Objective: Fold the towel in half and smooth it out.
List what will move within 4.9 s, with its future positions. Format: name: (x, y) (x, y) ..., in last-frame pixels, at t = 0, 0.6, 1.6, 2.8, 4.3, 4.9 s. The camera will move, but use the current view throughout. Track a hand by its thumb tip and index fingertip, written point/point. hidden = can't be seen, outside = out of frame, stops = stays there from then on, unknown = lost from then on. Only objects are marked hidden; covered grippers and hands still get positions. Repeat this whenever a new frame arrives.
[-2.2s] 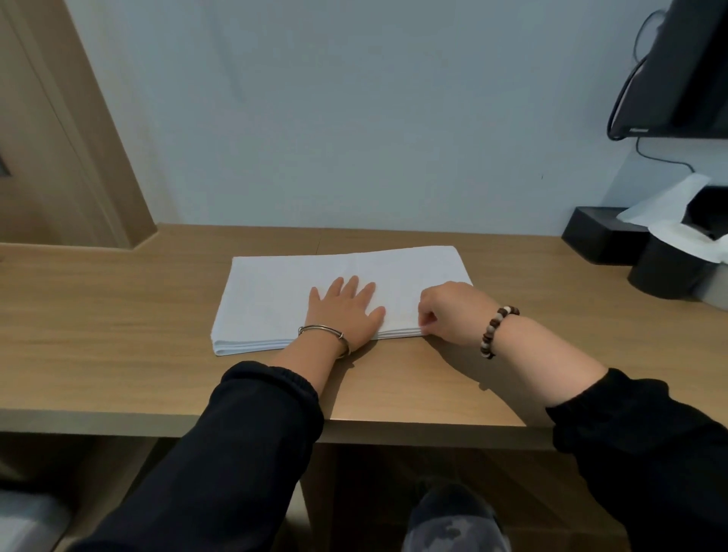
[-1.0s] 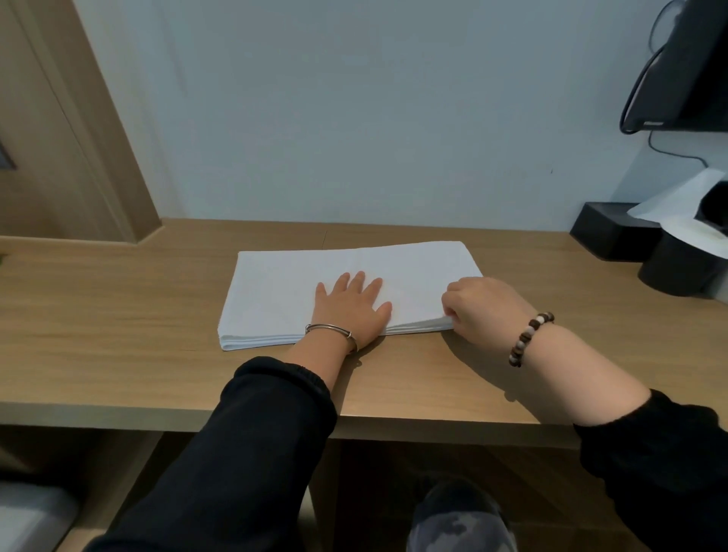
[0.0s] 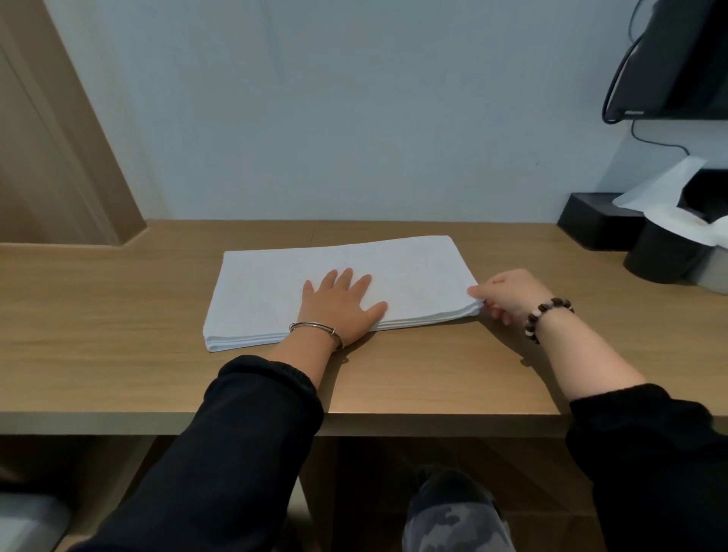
left hand: (381, 299)/(369, 271) (380, 299)/(368, 270) (368, 322)/(365, 307) (351, 317)/(357, 324) (358, 279)/(363, 261) (326, 280)/(316, 259)
right hand: (467, 288)/(475, 304) (461, 288)/(463, 295) (465, 297)/(477, 307) (461, 276)/(463, 253) (391, 287)/(395, 265) (362, 277)/(356, 254)

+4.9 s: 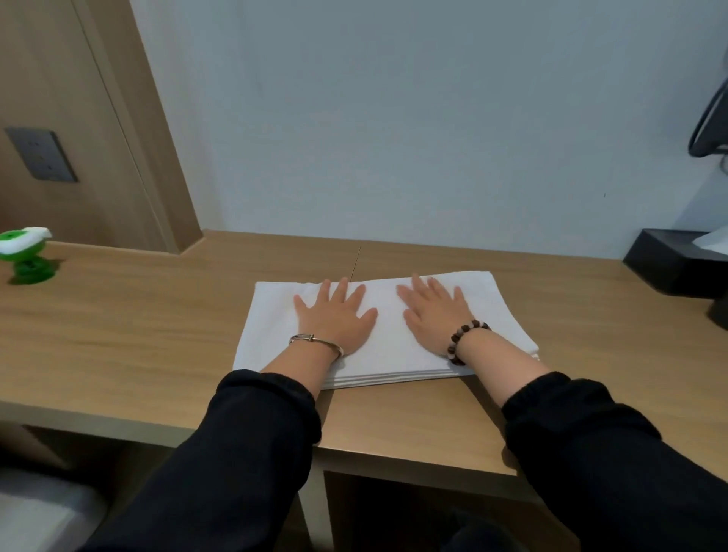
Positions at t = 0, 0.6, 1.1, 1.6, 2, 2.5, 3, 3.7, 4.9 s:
left hand: (372, 306)/(361, 282) (368, 306)/(361, 282) (301, 341)/(293, 310) (261, 318)/(254, 299) (248, 308)/(246, 314) (258, 359)/(264, 359) (259, 375)/(247, 388) (253, 376)/(237, 391) (276, 335)/(265, 335)
right hand: (408, 305)/(403, 280) (406, 311)/(411, 290) (402, 312)/(412, 289) (328, 336)/(327, 307) (334, 338)/(327, 310) (333, 337)/(328, 310) (301, 360)/(295, 351) (265, 386)/(263, 378) (326, 304)/(305, 310)

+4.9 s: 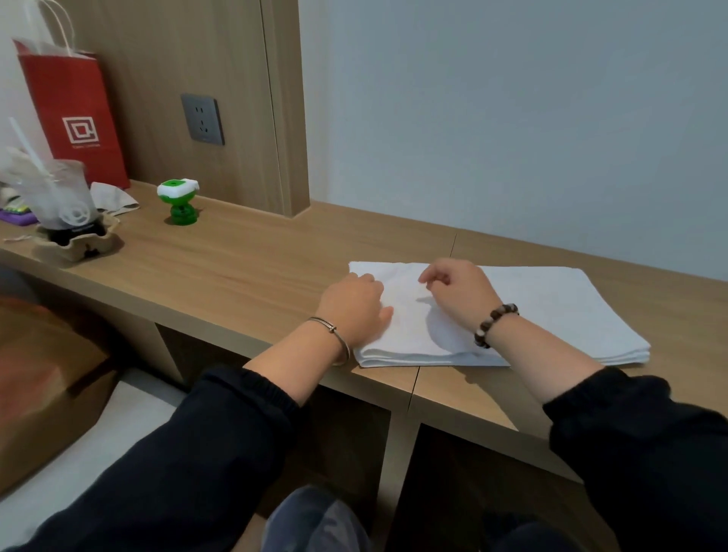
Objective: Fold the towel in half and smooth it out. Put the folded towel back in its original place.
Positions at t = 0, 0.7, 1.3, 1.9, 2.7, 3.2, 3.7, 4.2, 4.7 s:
folded white towel: (487, 314) (486, 314) (484, 319) (473, 328) (366, 297) outside outside outside outside
left hand: (387, 297)/(375, 297) (386, 305)/(381, 283) (420, 285)/(408, 264) (406, 285)/(405, 277) (289, 284)/(290, 287) outside unknown
right hand: (437, 278)/(417, 280) (433, 305)/(430, 281) (461, 285)/(469, 276) (477, 288)/(459, 276) (382, 250)/(380, 253) outside outside outside outside

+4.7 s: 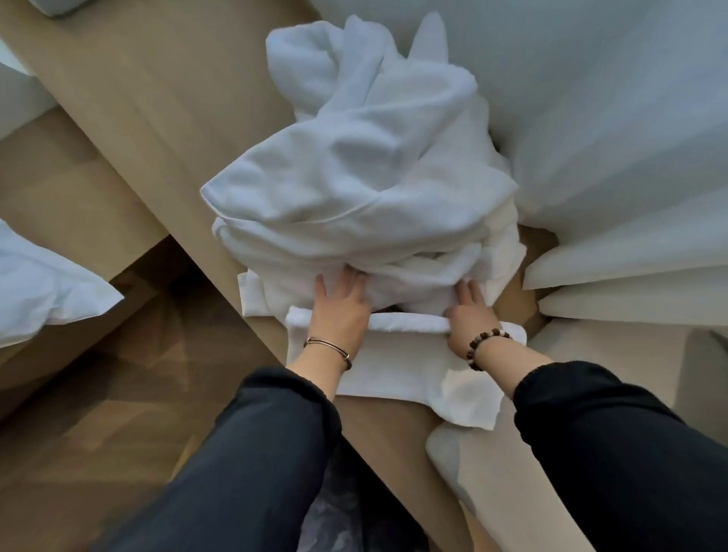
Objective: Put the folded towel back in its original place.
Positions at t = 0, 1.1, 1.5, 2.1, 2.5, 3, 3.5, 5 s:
folded white towel: (404, 359) (409, 327) (402, 326) (405, 322) (406, 324) (390, 340) stops
left hand: (347, 309)/(354, 302) (356, 308)/(362, 303) (341, 286)/(342, 276) (378, 319)/(376, 287) (373, 322)/(366, 285) (372, 289)/(372, 240) (306, 158)/(304, 76) (433, 116)/(437, 143)
right hand: (455, 330)/(446, 323) (473, 303)/(486, 299) (457, 286)/(468, 277) (442, 322)/(448, 290) (459, 317)/(480, 288) (429, 285)/(445, 241) (389, 151)/(412, 86) (439, 201)/(460, 112)

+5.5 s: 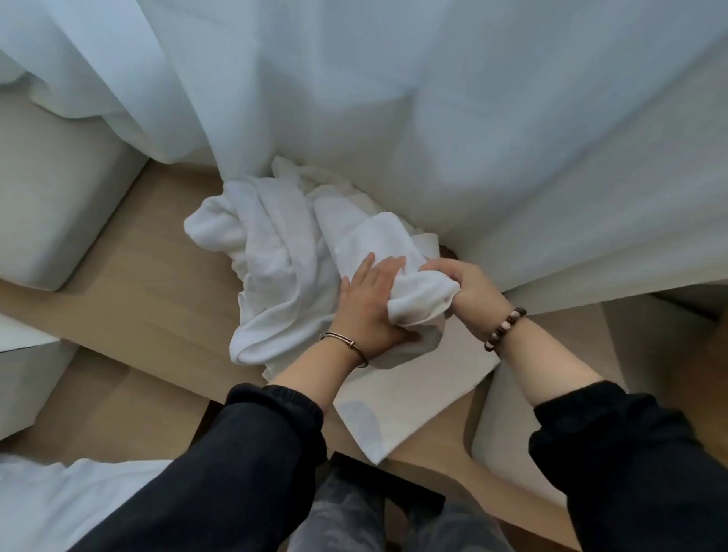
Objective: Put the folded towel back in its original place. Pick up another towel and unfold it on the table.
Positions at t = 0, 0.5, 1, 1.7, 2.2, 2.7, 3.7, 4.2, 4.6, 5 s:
loose white towel: (400, 285) (586, 342) outside hidden hidden outside outside outside outside outside
left hand: (420, 330)/(399, 258) (603, 352)/(607, 321) outside unknown
right hand: (426, 296)/(412, 280) (664, 395)/(648, 316) outside unknown

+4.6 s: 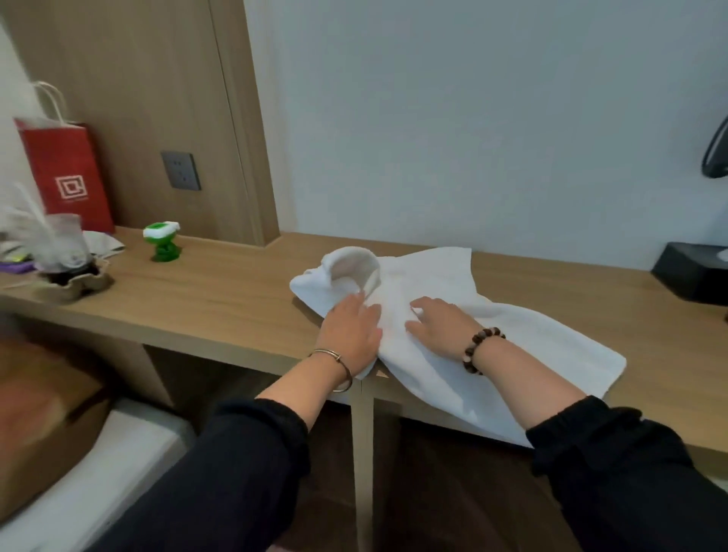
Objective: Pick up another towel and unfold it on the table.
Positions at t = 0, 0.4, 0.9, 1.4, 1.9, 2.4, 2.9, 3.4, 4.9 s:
loose white towel: (444, 336) (448, 327) (428, 283) (425, 320) (427, 328) (435, 321) (432, 355) (474, 346) (480, 299)
left hand: (376, 323)/(374, 302) (357, 345)/(358, 322) (233, 285)/(230, 283) (406, 281)/(403, 251) (415, 329)/(401, 304) (365, 310)/(360, 276) (371, 333)/(366, 317) (363, 332)/(337, 294) (366, 313)/(361, 294)
right hand: (403, 319)/(410, 299) (428, 340)/(408, 308) (508, 277)/(496, 256) (429, 313)/(445, 342) (465, 322)/(467, 305) (511, 272)/(509, 276) (468, 323)/(483, 331) (574, 281)/(589, 270) (449, 326)/(454, 304)

